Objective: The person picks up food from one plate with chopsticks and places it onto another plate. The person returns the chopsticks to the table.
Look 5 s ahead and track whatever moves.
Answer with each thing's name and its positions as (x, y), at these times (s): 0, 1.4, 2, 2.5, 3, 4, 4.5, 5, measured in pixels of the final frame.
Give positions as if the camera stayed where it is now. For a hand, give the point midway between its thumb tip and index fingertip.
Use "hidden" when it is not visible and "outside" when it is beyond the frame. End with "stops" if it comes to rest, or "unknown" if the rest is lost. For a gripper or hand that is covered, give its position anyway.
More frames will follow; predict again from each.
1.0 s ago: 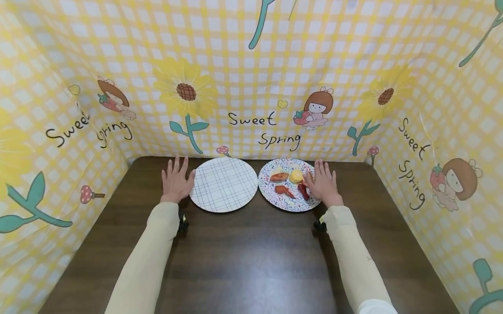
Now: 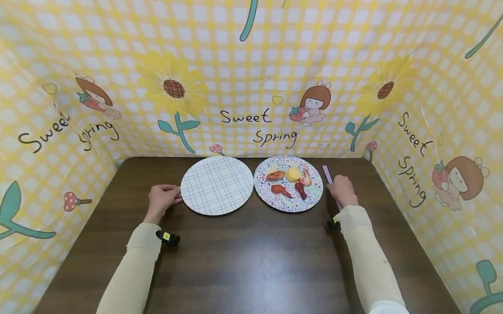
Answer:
pair of purple chopsticks: (330, 181) (335, 162) (343, 166) (314, 178) (301, 178) (294, 177) stops
right hand: (321, 186) (328, 172) (319, 158) (292, 172) (283, 181) (280, 178) stops

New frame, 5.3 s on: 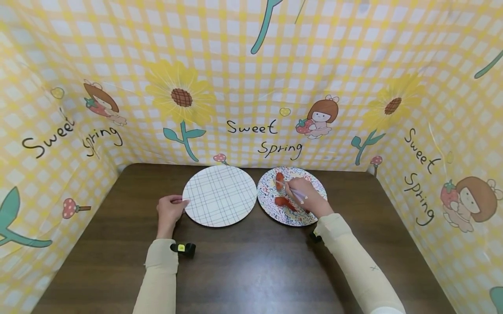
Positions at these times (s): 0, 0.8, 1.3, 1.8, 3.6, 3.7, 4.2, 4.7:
pair of purple chopsticks: (294, 191) (293, 190) (297, 191) (297, 194) (286, 198) (284, 198) (275, 201) (270, 203)
oval orange-brown chicken piece: (280, 181) (277, 182) (281, 183) (282, 183) (267, 178) (265, 178) (255, 181) (250, 185)
right hand: (280, 189) (275, 189) (283, 190) (282, 193) (268, 189) (265, 188) (255, 191) (250, 198)

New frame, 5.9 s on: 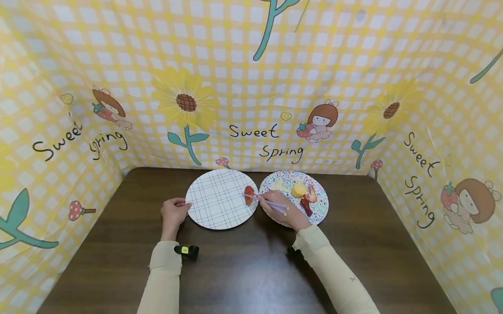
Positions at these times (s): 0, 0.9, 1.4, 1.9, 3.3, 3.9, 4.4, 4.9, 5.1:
pair of purple chopsticks: (269, 202) (291, 197) (312, 199) hidden (315, 201) (309, 203) (312, 196) stops
bent pointed chicken wing: (282, 205) (282, 205) (282, 205) hidden (286, 201) (288, 199) (286, 197) (286, 194) (287, 191)
right hand: (251, 202) (275, 198) (293, 200) unknown

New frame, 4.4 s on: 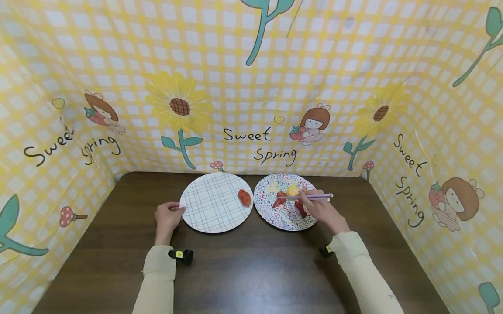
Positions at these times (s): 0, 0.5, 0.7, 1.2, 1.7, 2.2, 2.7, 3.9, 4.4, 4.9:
pair of purple chopsticks: (306, 197) (305, 200) (305, 199) (309, 196) (302, 191) (305, 190) hidden (294, 189) (292, 194) (292, 194)
bent pointed chicken wing: (280, 199) (280, 196) (281, 193) (286, 190) (284, 187) (283, 184) hidden (279, 182) stops

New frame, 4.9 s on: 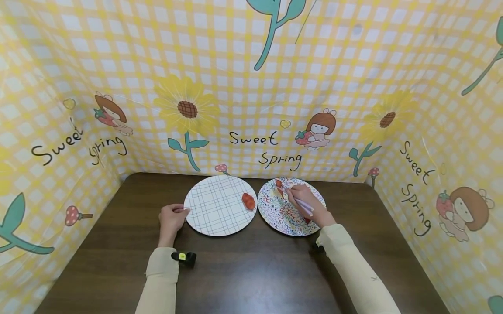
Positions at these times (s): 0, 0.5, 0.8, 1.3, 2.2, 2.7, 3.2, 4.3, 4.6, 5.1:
pair of purple chopsticks: (296, 199) (291, 201) (285, 202) (279, 204) (266, 214) (259, 217) (258, 219) (263, 218) (266, 219) (271, 218)
bent pointed chicken wing: (280, 186) (272, 186) (266, 187) (258, 189) (243, 200) (238, 204) (235, 208) (234, 212) stops
right hand: (280, 196) (272, 195) (266, 195) (260, 198) (245, 207) (238, 210) (238, 215) (242, 217) (244, 217) (249, 215)

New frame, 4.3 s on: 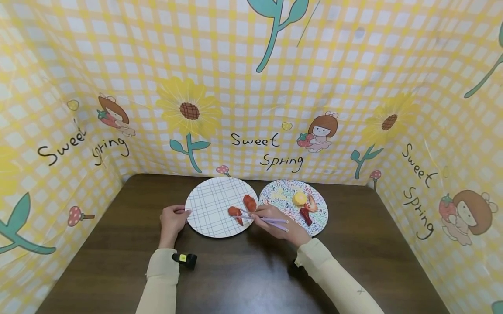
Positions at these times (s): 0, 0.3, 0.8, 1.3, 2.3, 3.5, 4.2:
pair of purple chopsticks: (264, 220) (267, 221) (272, 219) (294, 221) (343, 225) (332, 229) (324, 231)
dark red meat piece: (306, 216) (306, 216) (306, 216) (306, 216) (306, 216) (303, 204) (298, 205)
right hand: (244, 218) (245, 218) (250, 217) (273, 216) (320, 216) (310, 216) (302, 218)

